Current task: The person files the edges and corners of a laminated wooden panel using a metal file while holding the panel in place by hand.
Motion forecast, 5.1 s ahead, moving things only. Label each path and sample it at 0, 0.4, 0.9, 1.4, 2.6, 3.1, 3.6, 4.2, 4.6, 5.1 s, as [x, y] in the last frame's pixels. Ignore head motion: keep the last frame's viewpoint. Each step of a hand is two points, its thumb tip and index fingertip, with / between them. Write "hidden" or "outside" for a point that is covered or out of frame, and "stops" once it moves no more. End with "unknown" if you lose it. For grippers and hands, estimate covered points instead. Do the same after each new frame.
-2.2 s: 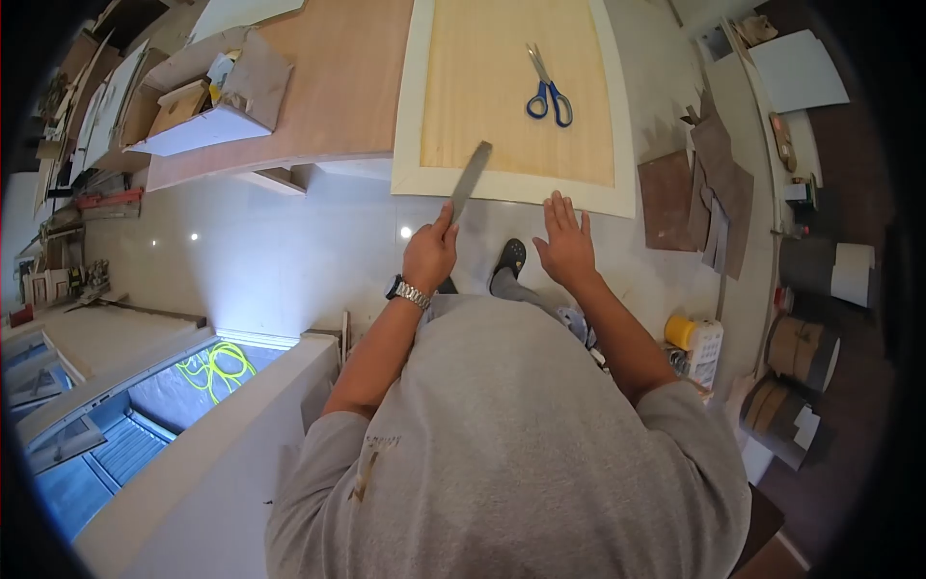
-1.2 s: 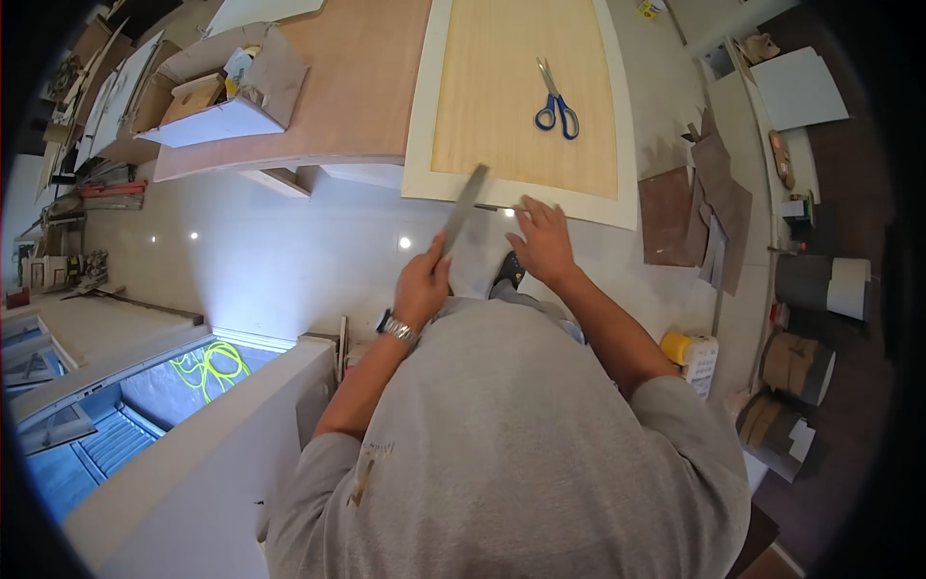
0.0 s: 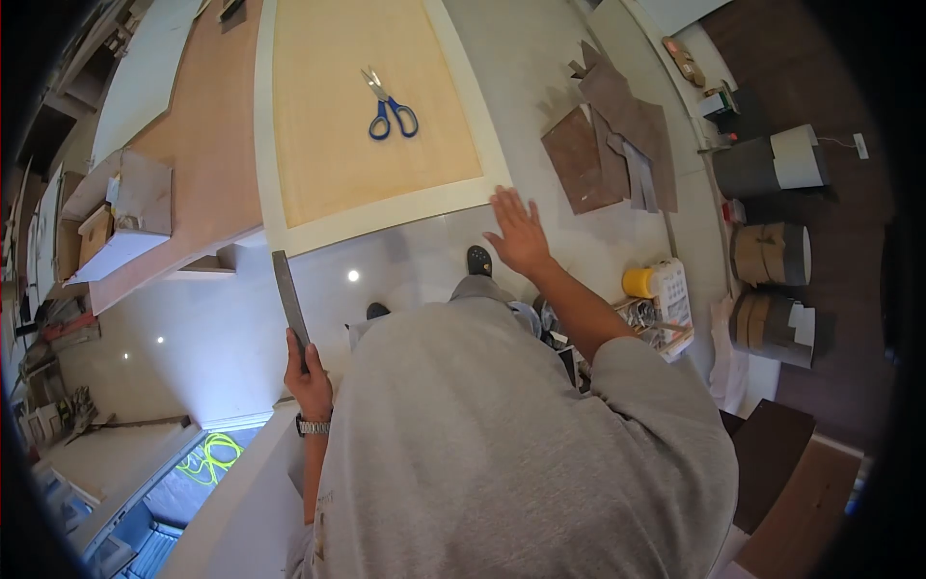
flat metal file: [292, 308] [391, 231] [413, 238] [447, 242] [529, 172] [517, 168] [520, 174] [495, 165] [510, 175] [484, 164]
blue-handled scissors: [386, 104] [386, 104] [386, 104] [386, 104] [386, 104] [383, 110] [372, 83] [370, 64] stops
left hand: [310, 348]/[290, 330] [410, 268]/[383, 251] [436, 270]/[409, 258] [488, 249]/[458, 262] [559, 161]/[546, 175] [548, 159]/[535, 169] [553, 166]/[540, 175] [532, 157]/[516, 167] [542, 163]/[528, 171] [521, 158]/[504, 168]
right hand: [489, 234]/[496, 197] [504, 206]/[513, 183] [517, 182]/[502, 154] [491, 148]/[455, 135] [451, 89]/[424, 88] [397, 101]/[380, 106] [387, 76]/[374, 77] [392, 114]/[377, 115] stops

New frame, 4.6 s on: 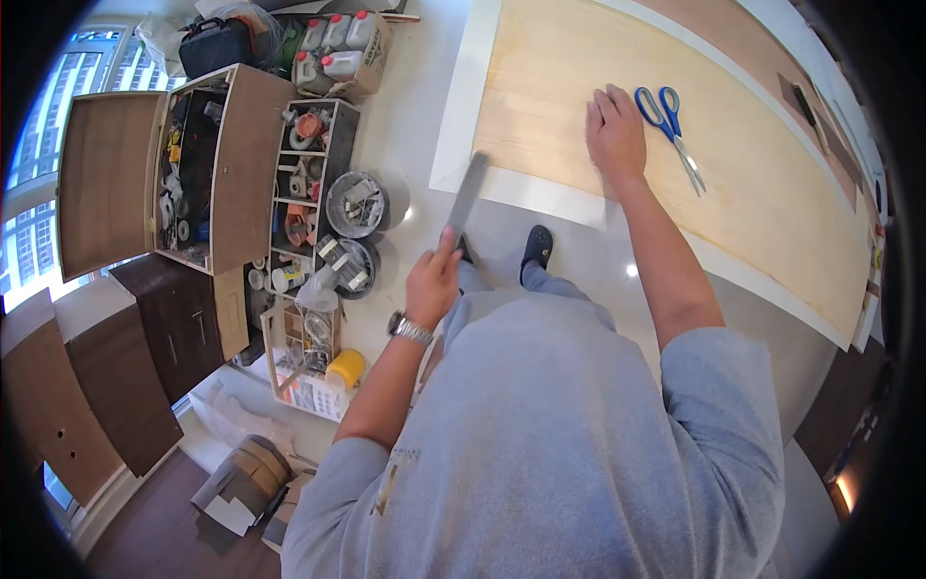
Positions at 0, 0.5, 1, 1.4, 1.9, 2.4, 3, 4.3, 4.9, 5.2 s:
flat metal file: [463, 203] [488, 179] [499, 165] [490, 159] [478, 163] [446, 182] [455, 170] [463, 174] [499, 167] [496, 185]
left hand: [462, 254]/[457, 225] [479, 230]/[473, 199] [483, 219]/[481, 187] [473, 217]/[470, 186] [463, 214]/[458, 184] [439, 230]/[434, 199] [444, 223]/[442, 192] [457, 227]/[451, 196] [483, 218]/[481, 187] [483, 238]/[483, 208]
right hand: [592, 106]/[598, 94] [592, 105]/[598, 93] [594, 105]/[598, 93] [594, 104]/[598, 92] [594, 106]/[599, 93] [595, 105]/[598, 91] [594, 104]/[598, 90] [595, 128]/[604, 106] stops

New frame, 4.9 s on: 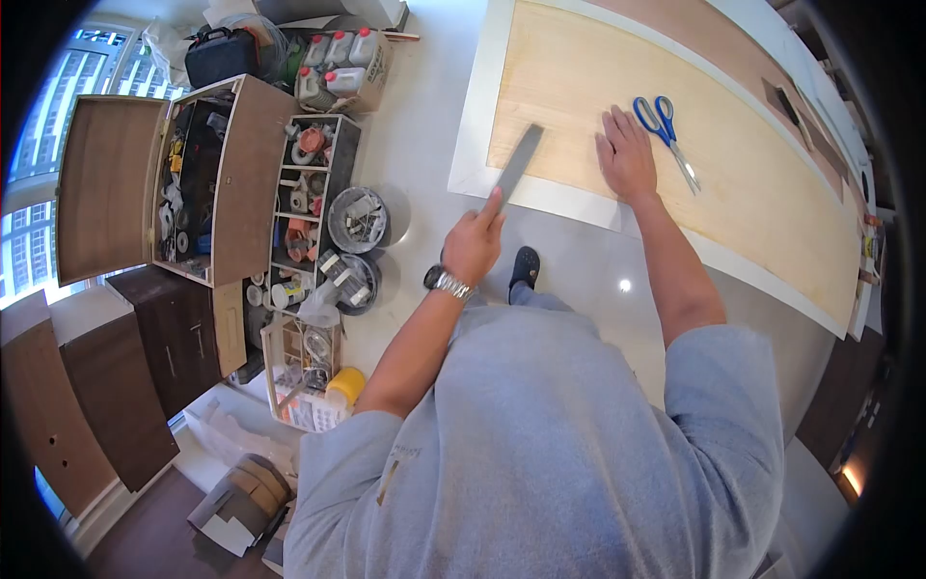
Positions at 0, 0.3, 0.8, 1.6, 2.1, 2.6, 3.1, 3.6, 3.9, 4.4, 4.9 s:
flat metal file: [514, 171] [510, 188] [525, 189] [485, 204] [496, 188] [502, 164] [507, 166] [482, 182] [502, 168] [483, 184] [456, 198]
left hand: [499, 219]/[497, 190] [498, 239]/[499, 210] [514, 239]/[512, 208] [483, 253]/[480, 225] [491, 239]/[487, 210] [495, 219]/[491, 189] [495, 215]/[492, 187] [477, 233]/[472, 203] [493, 220]/[489, 190] [475, 235]/[470, 206] [455, 246]/[447, 217]

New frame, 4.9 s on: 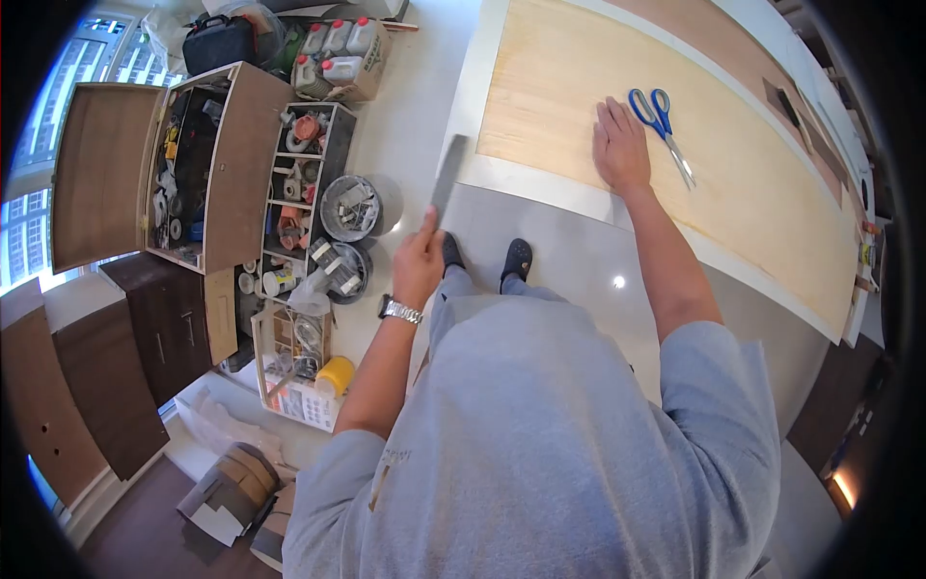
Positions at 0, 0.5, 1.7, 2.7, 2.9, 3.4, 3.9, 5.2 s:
flat metal file: [444, 185] [361, 235] [623, 257] [476, 216] [486, 210] [523, 201] [538, 177] [515, 179]
left hand: [442, 233]/[435, 204] [377, 278]/[356, 255] [507, 208]/[513, 199] [509, 134]/[538, 92] [509, 139]/[540, 92] [510, 131]/[542, 92] unknown
right hand: [599, 126]/[602, 105] [487, 209]/[514, 160] [610, 277]/[600, 260] [438, 254]/[468, 241] [447, 250]/[470, 235] [486, 234]/[509, 220] [503, 216]/[525, 199] [479, 225]/[499, 206]

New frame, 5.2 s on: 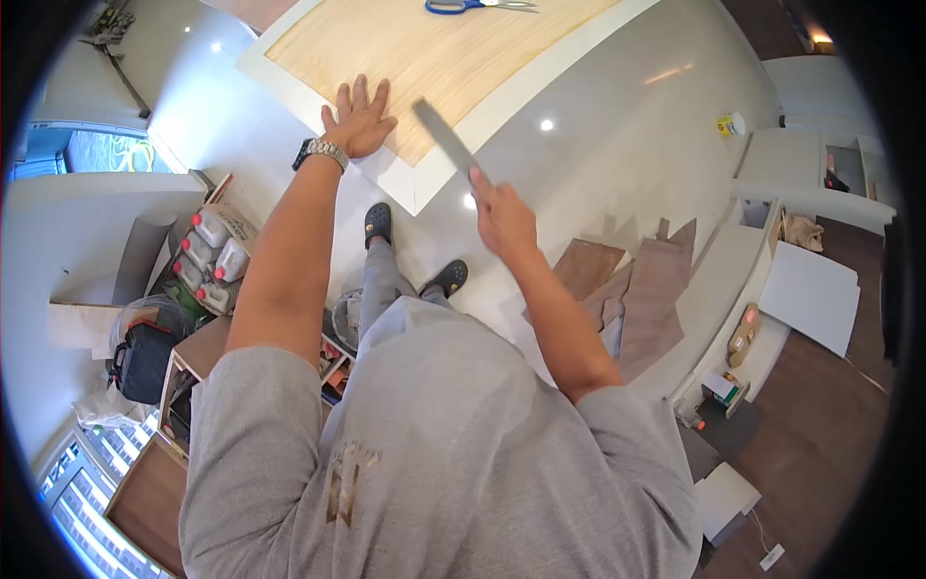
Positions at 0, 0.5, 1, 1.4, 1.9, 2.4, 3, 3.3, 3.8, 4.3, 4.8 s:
flat metal file: [454, 148] [456, 187] [440, 160] [438, 149] [462, 135] [470, 172] [479, 141] [494, 161] [488, 132] [496, 103] [488, 142]
right hand: [476, 203]/[471, 176] [473, 227]/[467, 199] [462, 207]/[457, 179] [459, 202]/[454, 173] [480, 191]/[477, 163] [486, 219]/[483, 191] [494, 189]/[492, 164] [504, 205]/[502, 182] [502, 182]/[501, 158] [507, 149]/[507, 124] [503, 192]/[501, 168]

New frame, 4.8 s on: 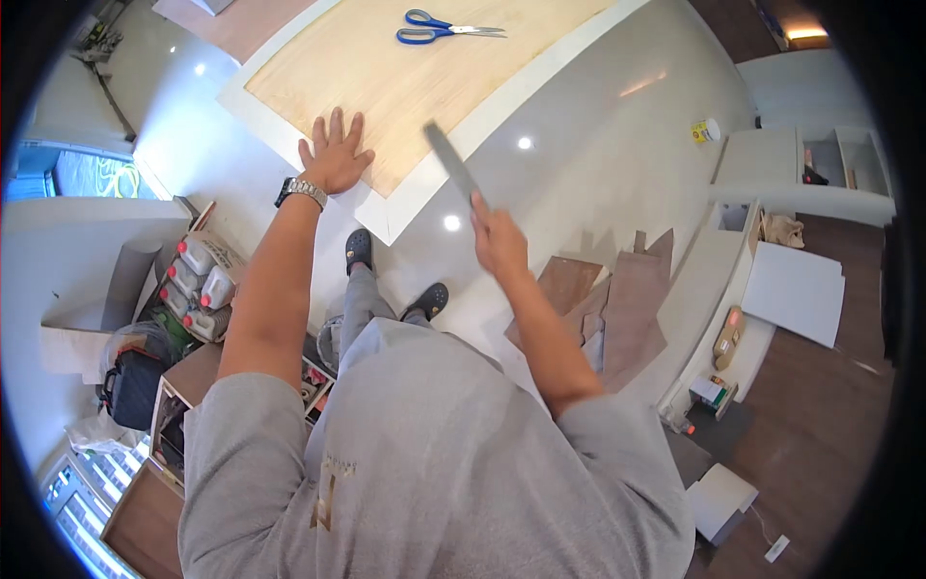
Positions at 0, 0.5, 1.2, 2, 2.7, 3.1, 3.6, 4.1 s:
flat metal file: [459, 171] [453, 190] [442, 193] [433, 207] [419, 198] [414, 206] [419, 183] [519, 238]
right hand: [474, 218]/[472, 196] [469, 238]/[467, 215] [458, 240]/[455, 215] [452, 256]/[447, 234] [439, 245]/[433, 220] [439, 254]/[433, 230] [440, 233]/[435, 207] [517, 280]/[523, 259]

